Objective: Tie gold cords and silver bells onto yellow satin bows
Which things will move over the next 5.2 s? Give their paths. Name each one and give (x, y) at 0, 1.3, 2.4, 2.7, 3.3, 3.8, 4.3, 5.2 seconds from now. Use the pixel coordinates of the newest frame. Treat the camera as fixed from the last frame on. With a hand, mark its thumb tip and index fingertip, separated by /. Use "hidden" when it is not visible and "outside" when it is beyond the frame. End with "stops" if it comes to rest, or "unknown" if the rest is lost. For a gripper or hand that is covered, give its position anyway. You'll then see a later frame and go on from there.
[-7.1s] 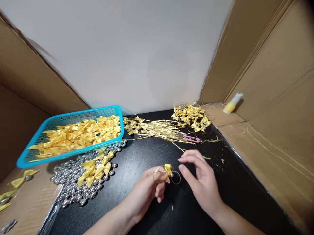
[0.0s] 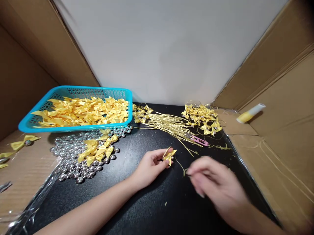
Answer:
left hand: (174, 162)/(175, 151) (173, 160)/(175, 151) (174, 165)/(175, 151) (174, 166)/(175, 151) (174, 167)/(176, 150) (174, 166)/(175, 150) (167, 159)/(169, 154) (168, 154)/(170, 152)

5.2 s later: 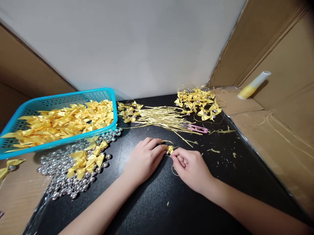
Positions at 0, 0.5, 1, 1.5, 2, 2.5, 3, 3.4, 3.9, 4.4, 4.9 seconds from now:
left hand: (163, 151)/(166, 148) (164, 156)/(165, 158) (166, 154)/(164, 151) (167, 154)/(165, 152) (168, 154)/(165, 153) (169, 155)/(166, 153) (169, 158)/(167, 155) (166, 157)/(166, 159) stops

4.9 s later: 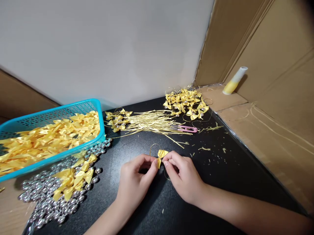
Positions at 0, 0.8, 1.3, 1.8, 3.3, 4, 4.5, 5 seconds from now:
yellow satin bow with silver bell and gold cord: (161, 156) (165, 162) stops
left hand: (157, 161)/(159, 166) (158, 172)/(161, 170) (158, 171)/(161, 171) (158, 169)/(162, 172) (157, 168)/(158, 171) (159, 167)/(159, 175) stops
right hand: (166, 162)/(164, 168) (166, 166)/(165, 172) (166, 167)/(165, 173) stops

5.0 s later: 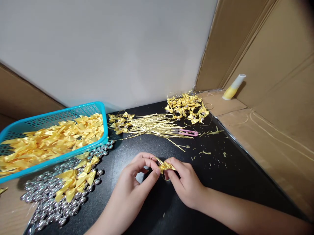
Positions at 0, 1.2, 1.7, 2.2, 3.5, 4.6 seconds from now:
left hand: (161, 168)/(160, 177) (160, 168)/(160, 177) (160, 167)/(159, 177) (146, 167)/(148, 168) (154, 163)/(156, 169) (154, 164)/(157, 170)

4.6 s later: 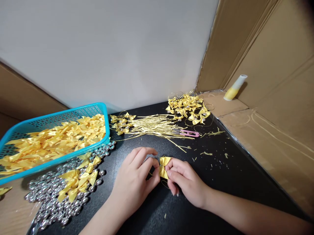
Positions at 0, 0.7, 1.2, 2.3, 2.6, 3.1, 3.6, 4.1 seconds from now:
yellow satin bow with silver bell and gold cord: (164, 166) (164, 165) (168, 165) (166, 162) (162, 159) (164, 165) (154, 158) (151, 157)
left hand: (156, 165)/(158, 170) (152, 164)/(152, 164) (163, 166)/(163, 184) (162, 165)/(161, 176) (160, 164)/(160, 172) (162, 170)/(161, 176) (155, 158)/(153, 167) (153, 156)/(150, 165)
right hand: (165, 171)/(168, 176) (165, 168)/(165, 175) (170, 168)/(170, 177) (168, 167)/(169, 177) (174, 161)/(170, 160) (168, 165)/(164, 170) (182, 163)/(180, 170) (186, 165)/(185, 167)

